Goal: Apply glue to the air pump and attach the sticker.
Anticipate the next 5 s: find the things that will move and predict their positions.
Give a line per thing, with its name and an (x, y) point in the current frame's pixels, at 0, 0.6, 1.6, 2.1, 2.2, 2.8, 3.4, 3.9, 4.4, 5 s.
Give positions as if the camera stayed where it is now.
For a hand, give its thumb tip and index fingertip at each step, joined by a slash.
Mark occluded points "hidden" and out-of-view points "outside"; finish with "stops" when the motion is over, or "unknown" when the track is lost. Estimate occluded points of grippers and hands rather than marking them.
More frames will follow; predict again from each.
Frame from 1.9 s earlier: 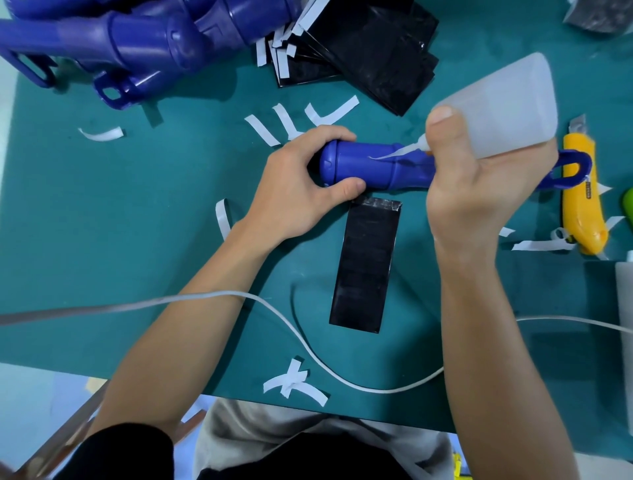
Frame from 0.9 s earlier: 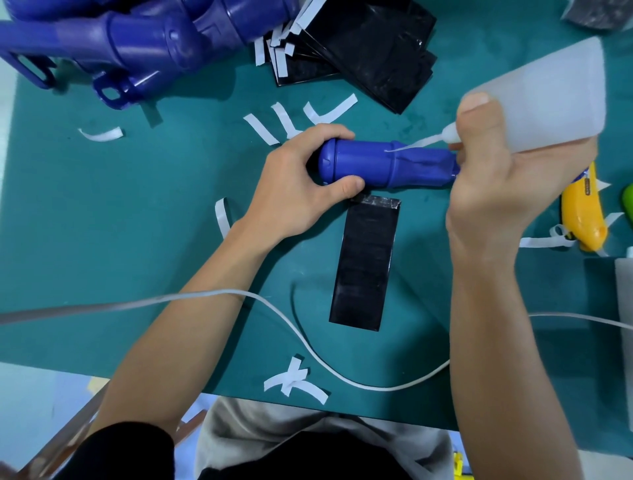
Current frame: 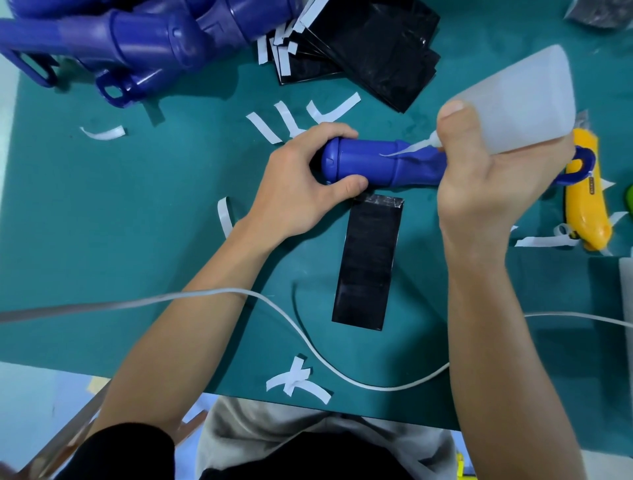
black ProTaper sticker: (367, 262) (367, 262) (367, 262) (380, 262) (413, 264) (406, 242) (380, 227) stops

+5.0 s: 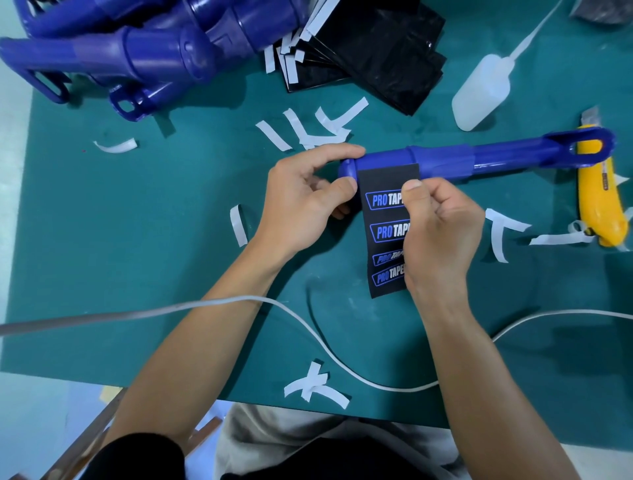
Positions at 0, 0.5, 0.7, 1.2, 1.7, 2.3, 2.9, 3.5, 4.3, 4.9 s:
blue air pump: (463, 161) (462, 160) (462, 160) (464, 160) (465, 161) (443, 168) (447, 171) (445, 171) (452, 179) (431, 193)
black ProTaper sticker: (388, 231) (385, 230) (385, 230) (384, 231) (387, 233) (383, 236) (378, 234) (376, 234) (367, 203) (370, 165)
left hand: (352, 178)/(363, 145) (352, 178)/(364, 146) (353, 176)/(366, 145) (364, 157)/(369, 144) (359, 159)/(367, 148) (373, 162)/(366, 144) (369, 160)/(366, 151) (348, 160)/(362, 151) (364, 183)/(345, 128) (363, 183)/(340, 123)
right hand: (412, 180)/(404, 204) (410, 181)/(403, 204) (411, 180)/(405, 205) (409, 176)/(404, 205) (416, 173)/(424, 217) (402, 156)/(413, 143) (412, 155)/(412, 144) (416, 160)/(402, 143) (435, 194)/(429, 149) (434, 198)/(415, 163)

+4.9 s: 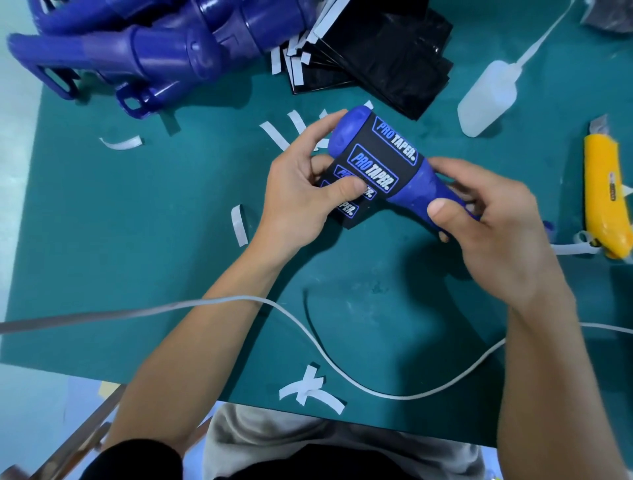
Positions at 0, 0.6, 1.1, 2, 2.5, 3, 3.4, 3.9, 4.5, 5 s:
blue air pump: (433, 198) (399, 231) (393, 227) (401, 227) (400, 231) (378, 246) (399, 246) (471, 195) (353, 176) (355, 180)
black ProTaper sticker: (374, 168) (347, 159) (348, 155) (358, 150) (355, 154) (364, 163) (398, 161) (555, 117) (430, 182) (424, 179)
left hand: (365, 186)/(344, 125) (363, 155)/(360, 169) (335, 142)/(330, 195) (338, 144)/(339, 189) (341, 141)/(338, 186) (359, 136)/(343, 203) (390, 167)/(402, 162) (397, 279)/(420, 203) (270, 187)/(314, 157) (403, 196)/(395, 144)
right hand: (436, 204)/(418, 167) (400, 195)/(360, 229) (386, 205)/(371, 190) (396, 203)/(376, 186) (395, 202)/(370, 199) (400, 208)/(388, 214) (402, 184)/(394, 150) (539, 143)/(530, 107) (418, 209)/(447, 166) (412, 202)/(448, 150)

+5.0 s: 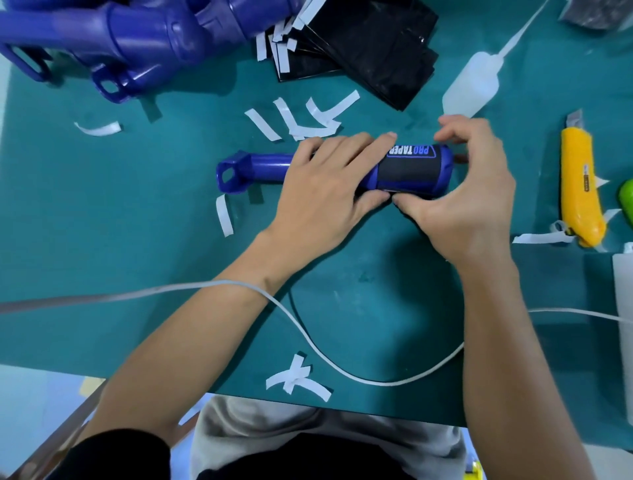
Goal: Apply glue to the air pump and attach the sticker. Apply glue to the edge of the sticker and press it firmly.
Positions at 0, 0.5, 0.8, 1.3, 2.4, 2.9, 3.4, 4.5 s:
translucent white glue bottle: (473, 86) (473, 86) (473, 86) (473, 86) (473, 86) (473, 86) (473, 86) (526, 142)
right hand: (397, 193)/(432, 141) (412, 184)/(414, 188) (410, 182)/(419, 191) (410, 183)/(429, 182) (423, 179)/(428, 182) (422, 179)/(427, 138) (494, 145)/(503, 111) (507, 147)/(516, 120)

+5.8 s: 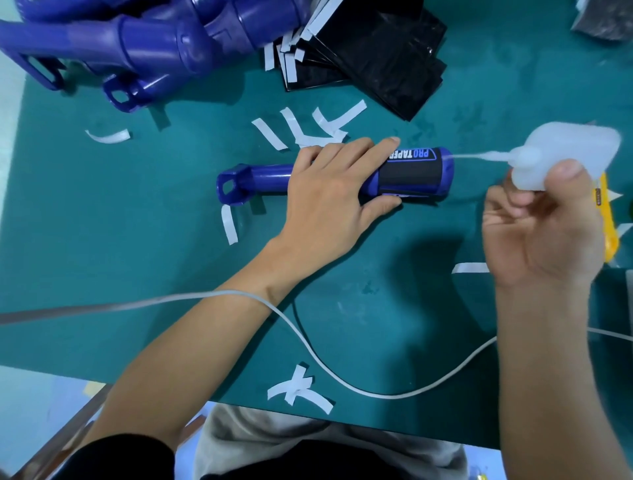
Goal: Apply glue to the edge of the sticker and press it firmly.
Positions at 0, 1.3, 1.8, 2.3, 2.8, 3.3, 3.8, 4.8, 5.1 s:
translucent white glue bottle: (562, 154) hidden hidden (486, 216) (489, 216) (489, 215) (494, 213) (507, 212) (511, 210)

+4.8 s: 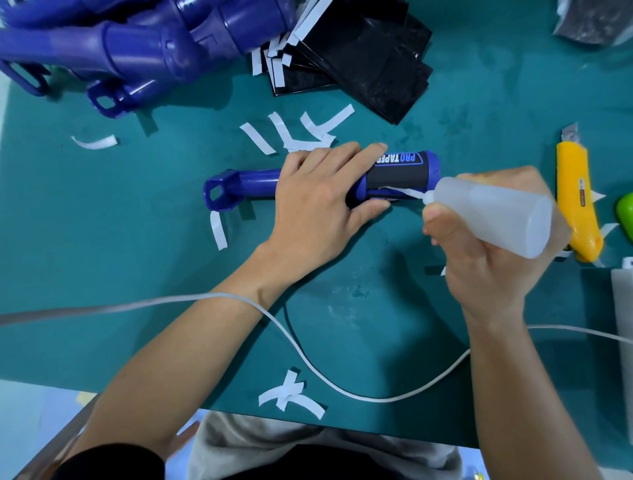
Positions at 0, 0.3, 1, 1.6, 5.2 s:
translucent white glue bottle: (491, 215) (494, 213) (500, 212) (512, 212) (603, 179)
right hand: (436, 195)/(441, 208) (441, 194)/(444, 206) (447, 193)/(450, 207) (461, 189)/(460, 202) (544, 175)/(549, 179)

